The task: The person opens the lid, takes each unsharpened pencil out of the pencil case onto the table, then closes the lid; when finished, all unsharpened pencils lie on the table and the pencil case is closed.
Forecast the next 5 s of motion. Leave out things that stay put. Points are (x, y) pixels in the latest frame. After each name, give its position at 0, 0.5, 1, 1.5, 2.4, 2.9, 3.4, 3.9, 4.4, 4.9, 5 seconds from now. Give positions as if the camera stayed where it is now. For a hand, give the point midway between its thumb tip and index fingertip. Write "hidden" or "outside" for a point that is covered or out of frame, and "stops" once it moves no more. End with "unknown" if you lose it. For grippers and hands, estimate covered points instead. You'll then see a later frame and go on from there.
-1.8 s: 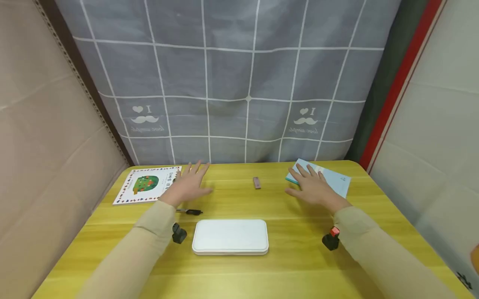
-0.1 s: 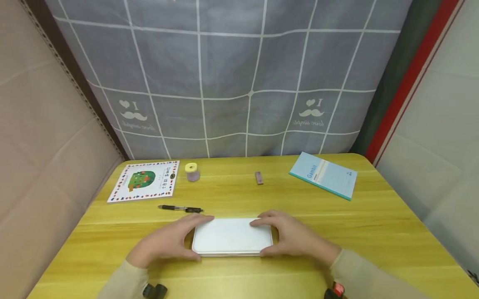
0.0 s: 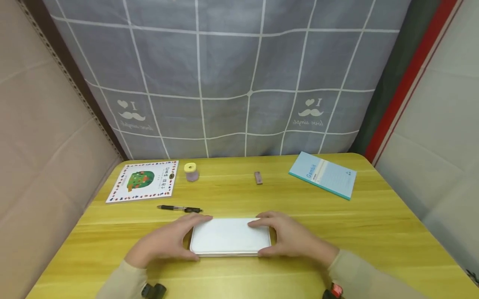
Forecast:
white pencil case: (231, 237) (228, 236) (228, 236) (228, 237) (229, 235) (228, 223) (229, 220) stops
left hand: (205, 239) (204, 239) (203, 239) (203, 240) (200, 233) (192, 220) stops
right hand: (252, 242) (250, 243) (251, 243) (251, 240) (253, 217) (255, 194) (258, 198) (257, 203) (247, 229) stops

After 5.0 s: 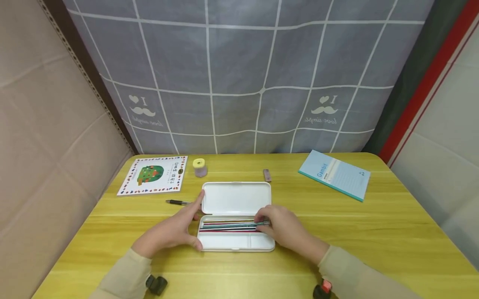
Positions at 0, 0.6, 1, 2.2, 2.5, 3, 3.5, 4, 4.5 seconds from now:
teal pencil: (236, 225) (246, 212) (280, 199) (308, 199) stops
right hand: (256, 228) (270, 214) (300, 200) (324, 199) (324, 200) (324, 201) (324, 200) (308, 193) (281, 204)

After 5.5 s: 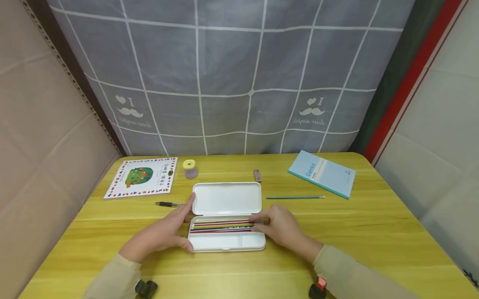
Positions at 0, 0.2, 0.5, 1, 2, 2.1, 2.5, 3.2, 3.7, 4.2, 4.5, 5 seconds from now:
black pencil: hidden hidden (226, 229) (225, 228) (268, 202) (273, 200) (287, 195) (298, 202) stops
right hand: (249, 227) (249, 228) (248, 229) (250, 228) (293, 199) (298, 199) (314, 196) (321, 201) stops

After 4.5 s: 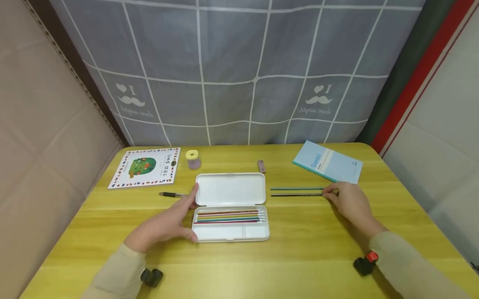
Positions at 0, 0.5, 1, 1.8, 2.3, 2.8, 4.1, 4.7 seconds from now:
right hand: (325, 196) (324, 195) (321, 190) (281, 202) (260, 209) (249, 216) (247, 218) (253, 212)

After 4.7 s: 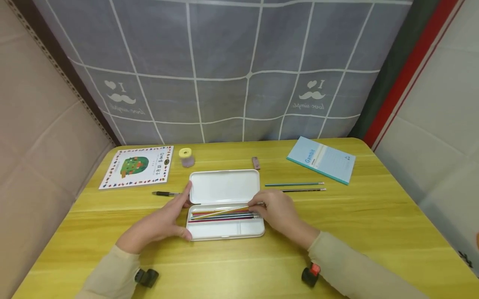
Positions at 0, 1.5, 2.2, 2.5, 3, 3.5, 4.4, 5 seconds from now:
yellow pencil: (226, 211) (287, 193) (297, 194) stops
right hand: (249, 209) (306, 191) (315, 193) (315, 195) (315, 196) (314, 195) (294, 188) (268, 192)

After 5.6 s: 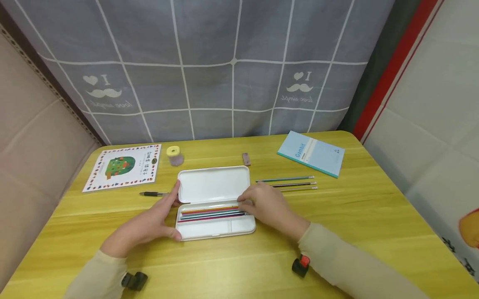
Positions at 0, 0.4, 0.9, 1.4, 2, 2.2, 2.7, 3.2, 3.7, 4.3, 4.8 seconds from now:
red pencil: (215, 211) (215, 211) (214, 212) (214, 212) (222, 203) (230, 199) (253, 193) (274, 195) (283, 194) (288, 196) (288, 196)
right hand: (237, 207) (234, 211) (233, 212) (232, 212) (243, 202) (251, 199) (271, 194) (291, 193) (301, 192) (305, 196) (306, 195)

